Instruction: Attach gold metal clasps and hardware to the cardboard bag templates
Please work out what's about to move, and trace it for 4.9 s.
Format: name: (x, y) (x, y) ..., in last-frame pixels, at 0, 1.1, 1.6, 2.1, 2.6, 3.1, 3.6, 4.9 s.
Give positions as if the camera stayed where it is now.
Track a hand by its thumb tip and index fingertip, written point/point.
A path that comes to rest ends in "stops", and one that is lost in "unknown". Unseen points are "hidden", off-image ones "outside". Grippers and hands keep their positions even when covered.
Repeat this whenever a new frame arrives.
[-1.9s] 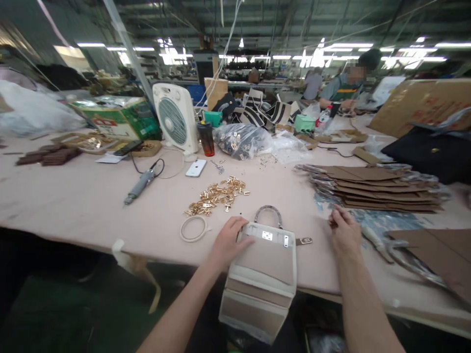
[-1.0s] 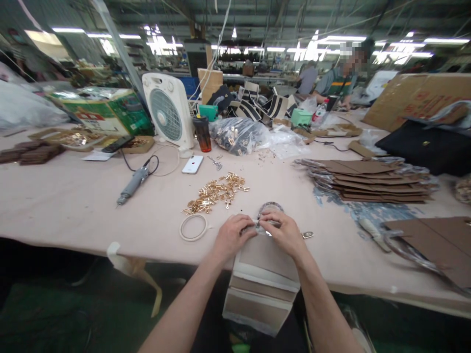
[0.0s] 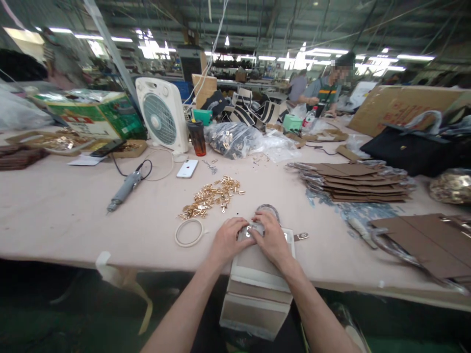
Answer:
beige bag panel with handle: (258, 279) (268, 267) (270, 263) (265, 274) stops
gray wrapped hand tool: (361, 231) (361, 231) (362, 222) (352, 216) (296, 222) (291, 226) (301, 232) (298, 229)
left hand: (255, 240)/(252, 226) (285, 246)/(293, 240) (285, 245)/(291, 239) (285, 248)/(289, 241) (284, 246)/(287, 241) (285, 247)/(286, 242) (285, 250)/(286, 230) (289, 253)/(285, 229)
right hand: (253, 226)/(253, 219) (308, 241)/(302, 234) (361, 225)/(362, 213) (347, 218)/(346, 212) (306, 199)/(301, 209) (295, 208)/(293, 219) (313, 221)/(309, 232) (306, 210)/(300, 224)

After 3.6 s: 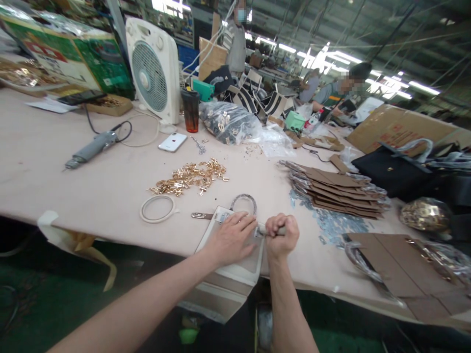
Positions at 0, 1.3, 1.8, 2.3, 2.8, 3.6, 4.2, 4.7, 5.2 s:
beige bag panel with handle: (232, 265) (230, 267) (228, 265) (223, 266) (220, 268) (217, 269) (217, 270) (225, 261) (223, 264)
gray wrapped hand tool: (274, 230) (271, 227) (292, 235) (260, 230) (252, 233) (243, 227) (249, 216) (245, 222) (245, 220)
left hand: (254, 245)/(259, 226) (256, 249)/(259, 225) (248, 242)/(250, 219) (238, 229)/(244, 224) (238, 229)/(243, 224) stops
right hand: (288, 221)/(281, 232) (283, 209)/(275, 223) (314, 221)/(304, 232) (281, 217)/(269, 230) (270, 225)/(259, 237) (259, 213)/(248, 223) (269, 195)/(261, 206) (254, 211)/(245, 224) (251, 212)/(248, 222)

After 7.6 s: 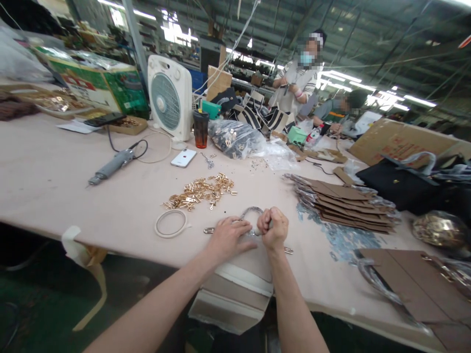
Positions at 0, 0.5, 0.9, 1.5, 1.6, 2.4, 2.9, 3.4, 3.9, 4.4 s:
gray wrapped hand tool: (265, 226) (258, 230) (262, 229) (267, 234) (269, 229) (254, 228) (260, 236) (253, 238) (253, 237) (271, 233)
left hand: (254, 245)/(254, 229) (253, 247)/(253, 231) (252, 251)/(253, 232) (253, 252)/(254, 233) (253, 251)/(254, 231) (252, 246)/(254, 233) (253, 250)/(254, 233) (252, 250)/(253, 239) (252, 251)/(254, 233) (241, 248)/(239, 219)
right hand: (272, 209)/(266, 223) (264, 207)/(261, 221) (268, 209)/(264, 224) (276, 215)/(272, 229) (277, 210)/(273, 223) (258, 204)/(257, 216) (264, 222)/(262, 237) (252, 224)/(251, 240) (259, 220)/(256, 236) (283, 213)/(277, 227)

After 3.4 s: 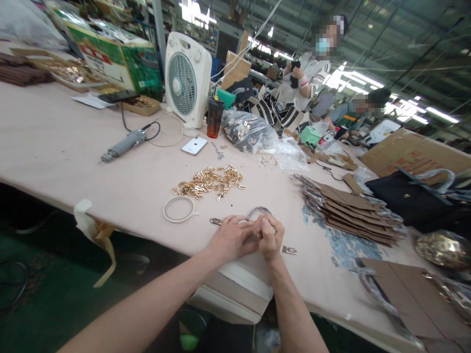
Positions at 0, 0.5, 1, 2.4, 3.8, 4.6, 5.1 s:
gray wrapped hand tool: (263, 233) (265, 232) (284, 231) (248, 215) (249, 217) (282, 231) (321, 253)
left hand: (258, 244)/(260, 234) (258, 246)/(262, 229) (248, 241)/(248, 213) (241, 232)/(242, 230) (245, 241)/(243, 223) (244, 245)/(243, 217) (187, 224)/(193, 212)
right hand: (264, 219)/(261, 235) (272, 216)/(267, 231) (298, 212)/(291, 226) (255, 193)/(252, 204) (255, 199)/(249, 214) (301, 218)/(294, 229) (286, 232)/(290, 226)

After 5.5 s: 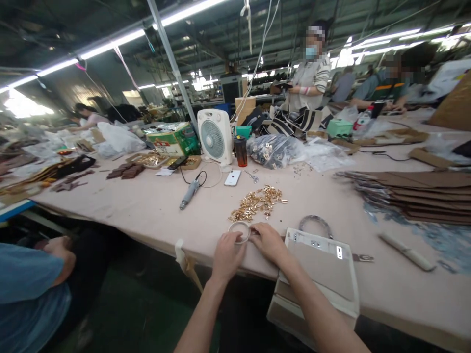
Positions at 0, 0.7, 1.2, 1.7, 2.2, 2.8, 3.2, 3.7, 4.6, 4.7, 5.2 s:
adhesive strip with tan backing: (188, 264) (188, 269) (187, 270) (222, 310) (240, 316) (249, 304) (250, 301) (254, 304) (244, 304) (243, 303) (249, 304)
left hand: (244, 244)/(244, 236) (173, 246)/(166, 249) (180, 246)/(179, 249) (293, 278)/(296, 284) (326, 291)/(330, 297) (322, 287)/(325, 296) (317, 279)/(320, 290) (321, 283)/(320, 275) (317, 287)/(315, 255) (317, 288)/(319, 259) (321, 286)/(326, 298)
right hand: (251, 237)/(248, 231) (261, 245)/(253, 230) (250, 303)/(239, 301) (311, 290)/(305, 272) (336, 295)/(330, 294) (356, 261)/(353, 261) (342, 248)/(341, 250) (339, 252)/(334, 234) (325, 289)/(314, 274) (323, 288)/(314, 282) (336, 299)/(327, 300)

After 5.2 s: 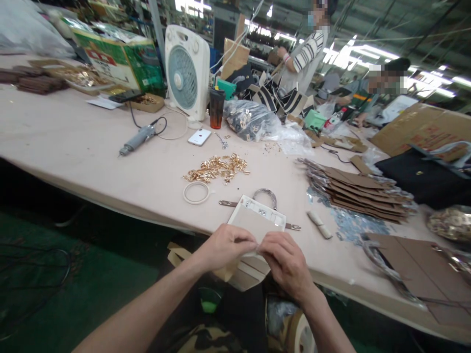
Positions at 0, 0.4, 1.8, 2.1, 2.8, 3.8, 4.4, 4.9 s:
adhesive strip with tan backing: (184, 257) (201, 265) (206, 255) (218, 261) (209, 269) (198, 258) (194, 249) (205, 264)
left hand: (254, 243)/(255, 253) (246, 236)/(246, 243) (246, 230)/(246, 236) (241, 227)/(242, 225) (245, 233)/(246, 222) (243, 232)/(247, 223) (243, 231)/(246, 223) (239, 237)/(245, 216)
right hand: (263, 254)/(255, 254) (277, 227)/(274, 226) (265, 203)/(262, 204) (273, 203)/(267, 202) (266, 213)/(264, 207) (251, 201)/(248, 203) (244, 204)/(245, 194) (255, 196)/(253, 191)

